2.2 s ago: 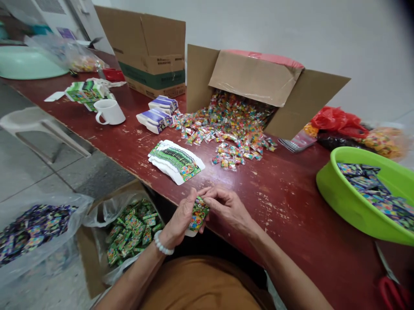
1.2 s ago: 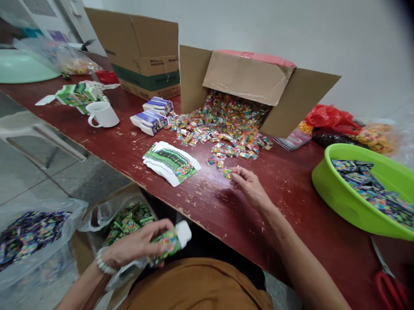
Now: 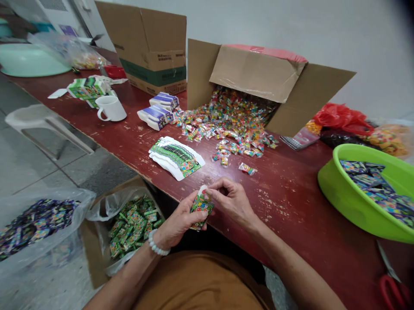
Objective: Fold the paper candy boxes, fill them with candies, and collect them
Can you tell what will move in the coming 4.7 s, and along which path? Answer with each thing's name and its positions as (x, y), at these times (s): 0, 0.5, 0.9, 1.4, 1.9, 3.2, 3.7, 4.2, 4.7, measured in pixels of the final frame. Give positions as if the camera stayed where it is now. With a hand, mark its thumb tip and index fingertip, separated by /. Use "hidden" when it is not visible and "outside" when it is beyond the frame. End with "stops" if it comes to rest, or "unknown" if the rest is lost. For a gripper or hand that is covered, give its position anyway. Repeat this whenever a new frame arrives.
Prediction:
green paper candy box: (201, 210) (195, 211) (193, 213) (194, 212) (189, 207) hidden hidden hidden hidden
green paper candy box: (184, 163) (184, 163) (184, 163) (184, 163) (184, 163) (184, 163) (184, 163) (187, 161) (200, 207)
left hand: (211, 212)/(214, 194) (200, 190)/(208, 199) (194, 185)/(207, 192) (194, 185)/(208, 189) (193, 188)/(199, 186) (178, 181)/(173, 170) (190, 173)/(181, 163) (189, 168)/(182, 166) (205, 212)/(214, 209)
right hand: (207, 192)/(209, 194) (205, 197)/(204, 188) (204, 199)/(198, 203) (199, 195)/(198, 197) (193, 220)/(193, 190) unknown

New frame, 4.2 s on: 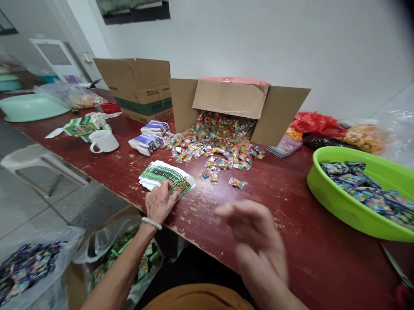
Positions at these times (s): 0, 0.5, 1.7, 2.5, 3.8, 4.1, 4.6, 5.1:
green paper candy box: (176, 183) (186, 232) (191, 240) (189, 252) (190, 233) (194, 227) (195, 239) (192, 244)
left hand: (179, 191)/(172, 189) (187, 237)/(200, 232) (200, 260)/(205, 255) (200, 272)/(198, 273) (202, 235)/(202, 233) (201, 230)/(194, 215) (195, 228)/(192, 219) (193, 224)/(192, 216)

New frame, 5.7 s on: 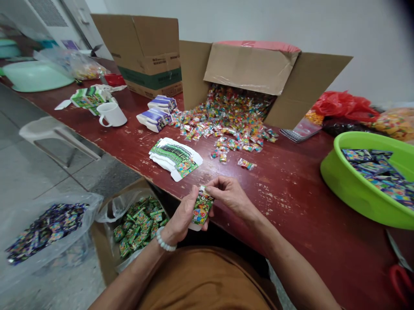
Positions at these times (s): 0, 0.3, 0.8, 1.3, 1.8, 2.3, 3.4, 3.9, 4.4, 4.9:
green paper candy box: (201, 209) (200, 212) (193, 236) (186, 216) (191, 210) (193, 212) (196, 216) (192, 216) (184, 217) hidden
wrapped colorful candy: (246, 164) (246, 164) (246, 162) (199, 200) (198, 197) (199, 203) hidden hidden hidden hidden
left hand: (198, 186)/(216, 204) (198, 186)/(211, 188) (195, 233)/(192, 225) (191, 218)/(195, 209) (198, 203)/(199, 198) (192, 193)/(202, 196) (195, 188)/(208, 189) (196, 192)/(207, 189) (184, 191)/(195, 193) (161, 187)/(159, 177)
right hand: (204, 189)/(207, 193) (204, 200)/(202, 202) (245, 164)/(248, 163) (205, 197)/(201, 199) (209, 187)/(209, 188) (204, 193)/(205, 188) (200, 203)/(200, 204) (196, 210)/(197, 207) (186, 228)/(178, 201) (195, 210)/(193, 197)

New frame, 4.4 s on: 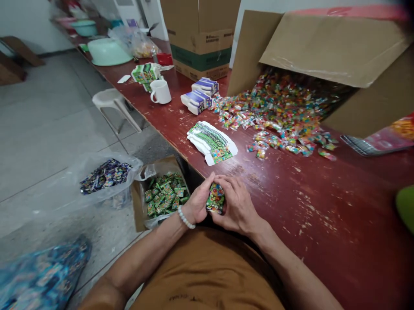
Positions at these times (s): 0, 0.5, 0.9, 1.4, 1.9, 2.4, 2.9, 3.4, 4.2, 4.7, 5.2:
green paper candy box: (217, 148) (217, 148) (219, 146) (231, 192) (235, 204) (236, 189) (237, 199) (231, 199) (232, 196) (230, 199) (229, 188)
left hand: (220, 174)/(230, 179) (196, 165)/(195, 155) (227, 155)/(222, 149) (239, 190)/(234, 184) (244, 216)/(247, 210) (250, 197)/(247, 187) (241, 187)/(238, 182) (241, 181)/(240, 176) (233, 173)/(248, 193) (234, 174)/(249, 188) (237, 174)/(238, 170)
right hand: (215, 209)/(213, 181) (224, 195)/(224, 182) (223, 196)/(223, 187) (249, 173)/(245, 170) (250, 186)/(247, 167) (248, 183)/(254, 173) (248, 183)/(245, 184) (245, 185)/(243, 187) (240, 180)/(239, 183) (241, 181)/(239, 185) (248, 163)/(244, 158)

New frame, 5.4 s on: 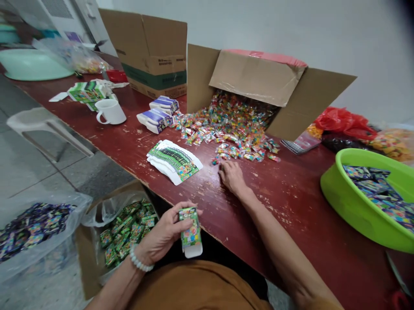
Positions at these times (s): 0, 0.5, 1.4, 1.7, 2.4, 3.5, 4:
green paper candy box: (190, 230) (189, 200) (201, 215) (201, 217) (197, 222) (195, 218) hidden
wrapped colorful candy: (222, 164) (207, 199) (208, 201) hidden hidden hidden hidden
left hand: (195, 218)/(194, 206) (186, 196)/(176, 191) (208, 211)/(213, 199) (199, 196)/(213, 205) (194, 191)/(211, 204) (188, 191)/(201, 195) (135, 192)/(121, 177)
right hand: (220, 170)/(218, 164) (215, 197)/(215, 191) (225, 184)/(221, 175) (210, 201)/(207, 187) (206, 206)/(202, 206) (201, 229)/(192, 203) (189, 228)/(190, 200)

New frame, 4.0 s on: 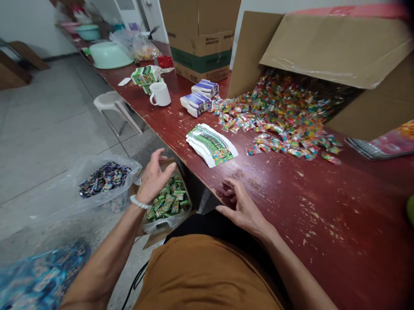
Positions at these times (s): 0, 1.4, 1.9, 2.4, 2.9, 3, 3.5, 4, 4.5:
green paper candy box: (217, 150) (229, 190) (227, 203) (230, 205) (227, 194) (233, 186) (238, 191) (238, 199) (231, 207)
left hand: (176, 165)/(166, 150) (233, 195)/(230, 193) (232, 215)/(242, 216) (237, 223)/(249, 214) (247, 198)/(243, 194) (250, 193)/(250, 188) (244, 194)/(238, 167) (243, 188)/(241, 185) (238, 181)/(247, 185)
right hand: (219, 208)/(223, 183) (245, 175)/(241, 172) (234, 198)/(237, 170) (237, 201)/(239, 173) (236, 187)/(232, 183) (239, 184)/(236, 179) (249, 184)/(253, 172) (252, 183)/(252, 180) (246, 189)/(242, 189)

